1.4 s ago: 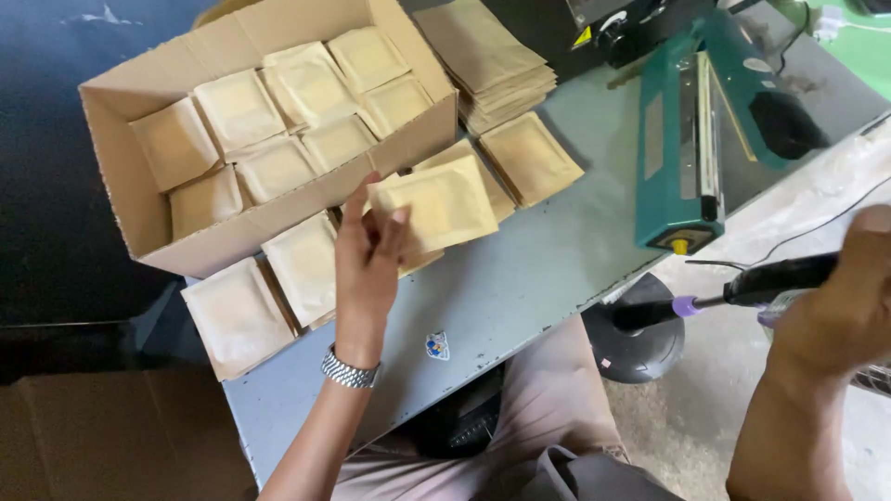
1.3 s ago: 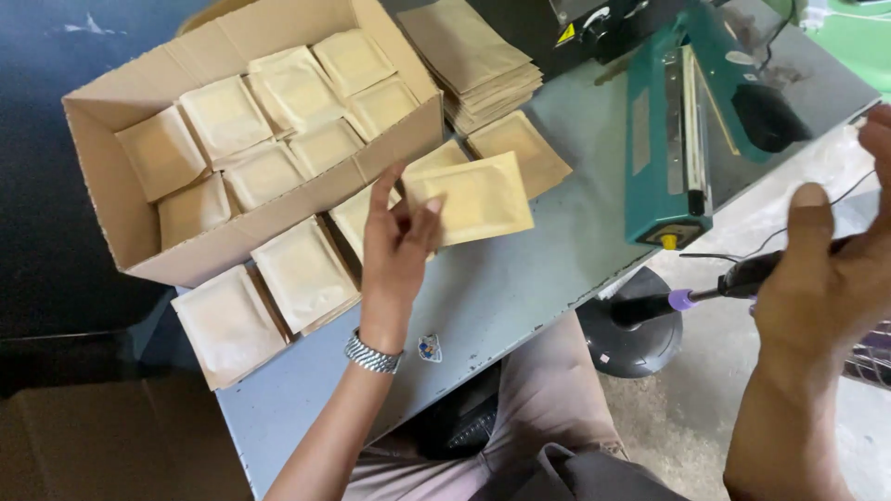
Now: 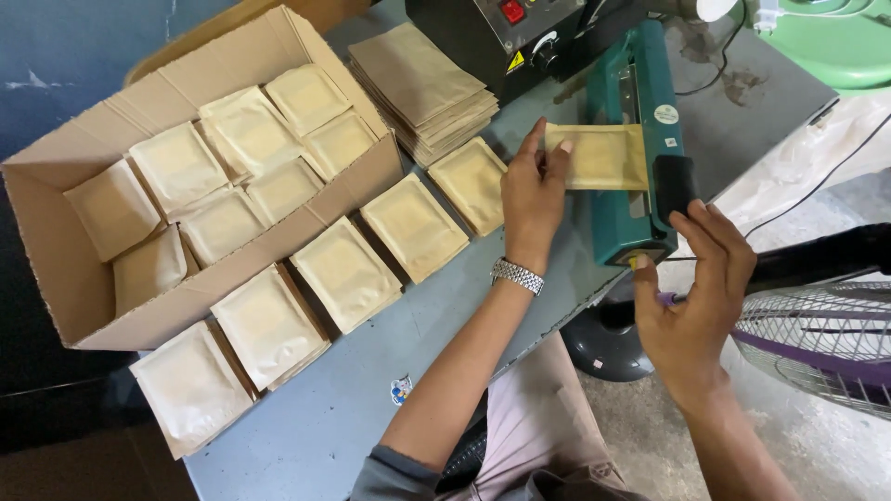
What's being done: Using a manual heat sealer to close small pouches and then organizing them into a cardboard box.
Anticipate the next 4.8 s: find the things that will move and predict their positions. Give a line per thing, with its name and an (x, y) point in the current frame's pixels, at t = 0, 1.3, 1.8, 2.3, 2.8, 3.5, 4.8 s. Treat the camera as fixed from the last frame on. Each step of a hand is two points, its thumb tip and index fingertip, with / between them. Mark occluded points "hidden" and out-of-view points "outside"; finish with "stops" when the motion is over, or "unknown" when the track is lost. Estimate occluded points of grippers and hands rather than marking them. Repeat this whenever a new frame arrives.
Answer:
left hand: (562, 144)/(539, 118) (547, 173)/(549, 139) (546, 172)/(556, 144) (541, 173)/(555, 147) (541, 173)/(555, 146) (538, 174)/(549, 147) (536, 173)/(548, 149)
right hand: (653, 251)/(677, 217) (658, 245)/(667, 222) (664, 255)/(672, 225) (668, 267)/(672, 225) stops

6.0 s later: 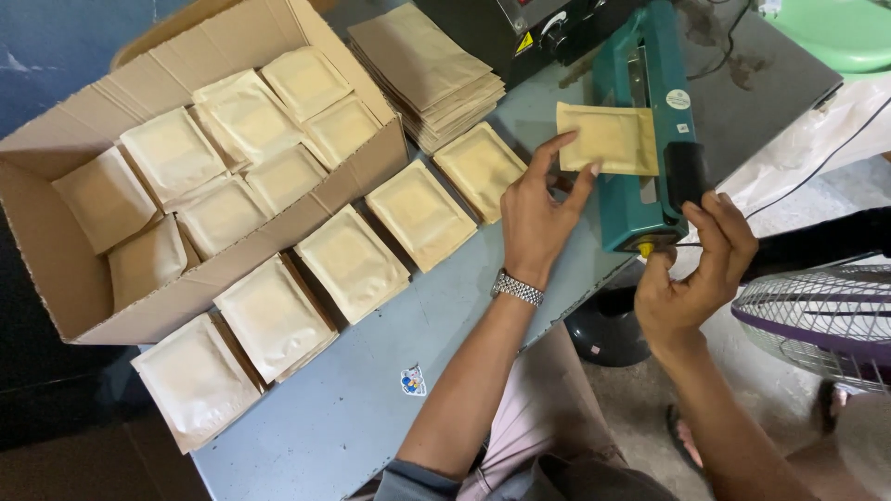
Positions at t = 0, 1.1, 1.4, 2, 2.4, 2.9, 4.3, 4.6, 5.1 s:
tan paper pouch: (608, 139) (609, 141) (608, 141) (608, 143) (583, 124) (596, 146) (617, 128) stops
teal heat sealer arm with black handle: (678, 110) (679, 110) (678, 110) (679, 108) (698, 91) (704, 88) (687, 100) stops
left hand: (596, 169)/(573, 133) (603, 173)/(576, 132) (596, 185)/(579, 135) (559, 179)/(575, 136) (557, 144)/(546, 147) (561, 128)/(566, 135) (570, 130)/(582, 106) (574, 133)/(573, 105) (576, 128)/(569, 98)
right hand: (680, 251)/(690, 206) (686, 250)/(691, 209) (681, 250)/(690, 209) (681, 242)/(697, 205) (709, 215)/(739, 166) (716, 206)/(741, 158) (689, 196)/(703, 198) stops

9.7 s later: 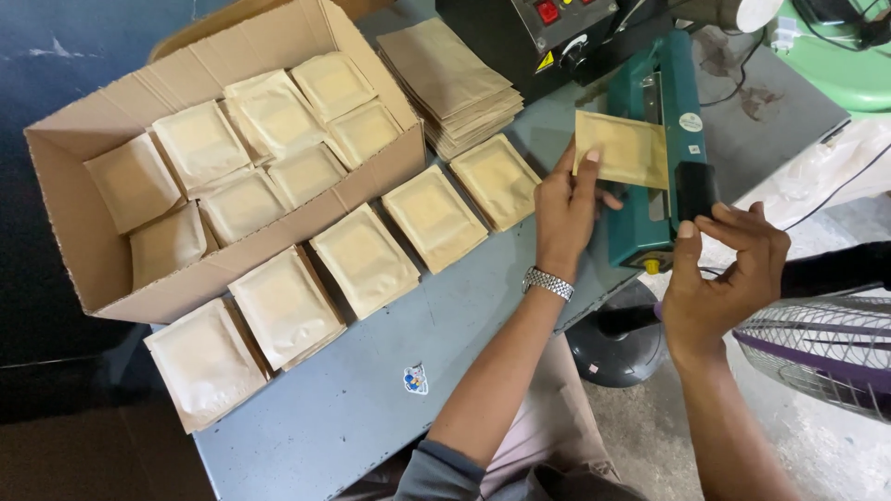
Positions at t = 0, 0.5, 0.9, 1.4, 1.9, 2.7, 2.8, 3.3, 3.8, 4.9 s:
tan paper pouch: (624, 149) (608, 161) (476, 202) (355, 258) (308, 265) (319, 275) (320, 275) (315, 278) (310, 281) (320, 289)
teal heat sealer arm with black handle: (689, 131) (714, 111) (714, 111) (714, 111) hidden hidden hidden hidden hidden hidden
left hand: (593, 154)/(592, 130) (567, 176)/(582, 178) (444, 249)/(449, 229) (285, 300)/(307, 276) (253, 234)/(280, 258) (261, 250)/(290, 261) (276, 252)/(289, 263) (257, 251)/(284, 256) (267, 251)/(277, 254) (289, 259)/(286, 261)
right hand: (691, 219)/(702, 222) (742, 214)/(792, 179) (525, 262)/(531, 234) (357, 205)/(371, 214) (283, 219)/(312, 228) (324, 218)/(329, 236) (312, 232)/(327, 236) (322, 221)/(338, 237) (339, 200)/(326, 234) (319, 229)/(327, 241)

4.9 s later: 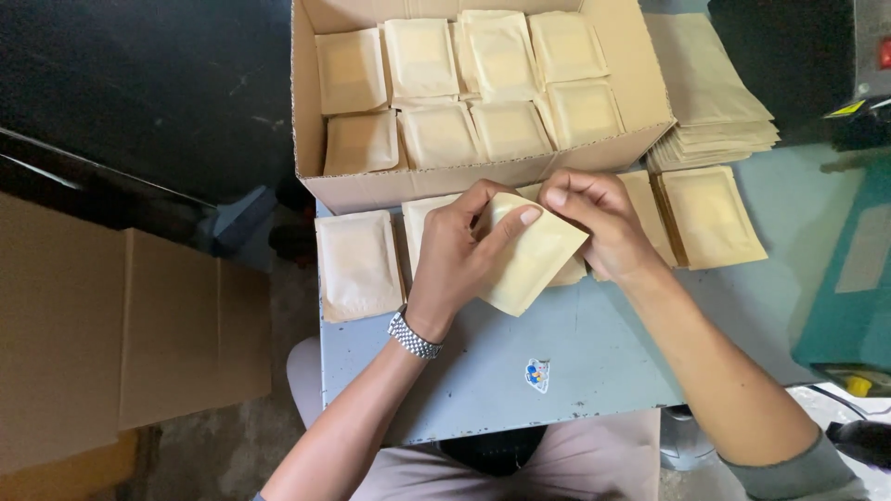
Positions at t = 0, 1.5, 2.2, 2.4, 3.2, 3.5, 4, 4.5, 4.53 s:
tan paper pouch: (529, 253) (534, 246) (518, 272) (533, 252) (525, 233) (522, 228) (494, 198) (524, 120) (521, 120)
left hand: (531, 213)/(519, 213) (511, 204)/(520, 207) (520, 205)/(526, 213) (543, 229)/(545, 211) (495, 198)/(499, 205) (482, 198)/(489, 200) (452, 179)/(455, 162) (497, 194)/(485, 154) (496, 193)/(485, 154)
right hand: (550, 193)/(546, 208) (548, 209)/(539, 198) (541, 234)/(533, 222) (560, 218)/(563, 206) (558, 188)/(562, 176) (573, 175)/(566, 169) (523, 230)/(541, 239) (546, 188)/(555, 151) (548, 187)/(556, 150)

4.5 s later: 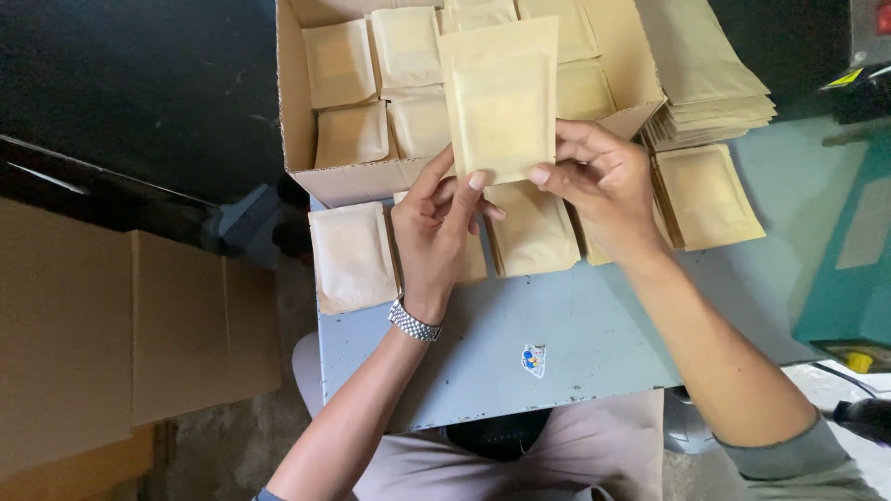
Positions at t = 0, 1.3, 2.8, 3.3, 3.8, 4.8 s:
tan paper pouch: (500, 102) (508, 206) (510, 182) (544, 218) (531, 219) (531, 223)
left hand: (477, 177)/(465, 139) (463, 175)/(474, 205) (487, 175)/(482, 193) (472, 193)/(475, 184) (501, 223)/(495, 206) (516, 223)/(512, 203)
right hand: (530, 169)/(538, 131) (547, 158)/(559, 194) (534, 182)/(543, 151) (554, 207)/(549, 199) (545, 213)/(537, 179) (543, 210)/(541, 176)

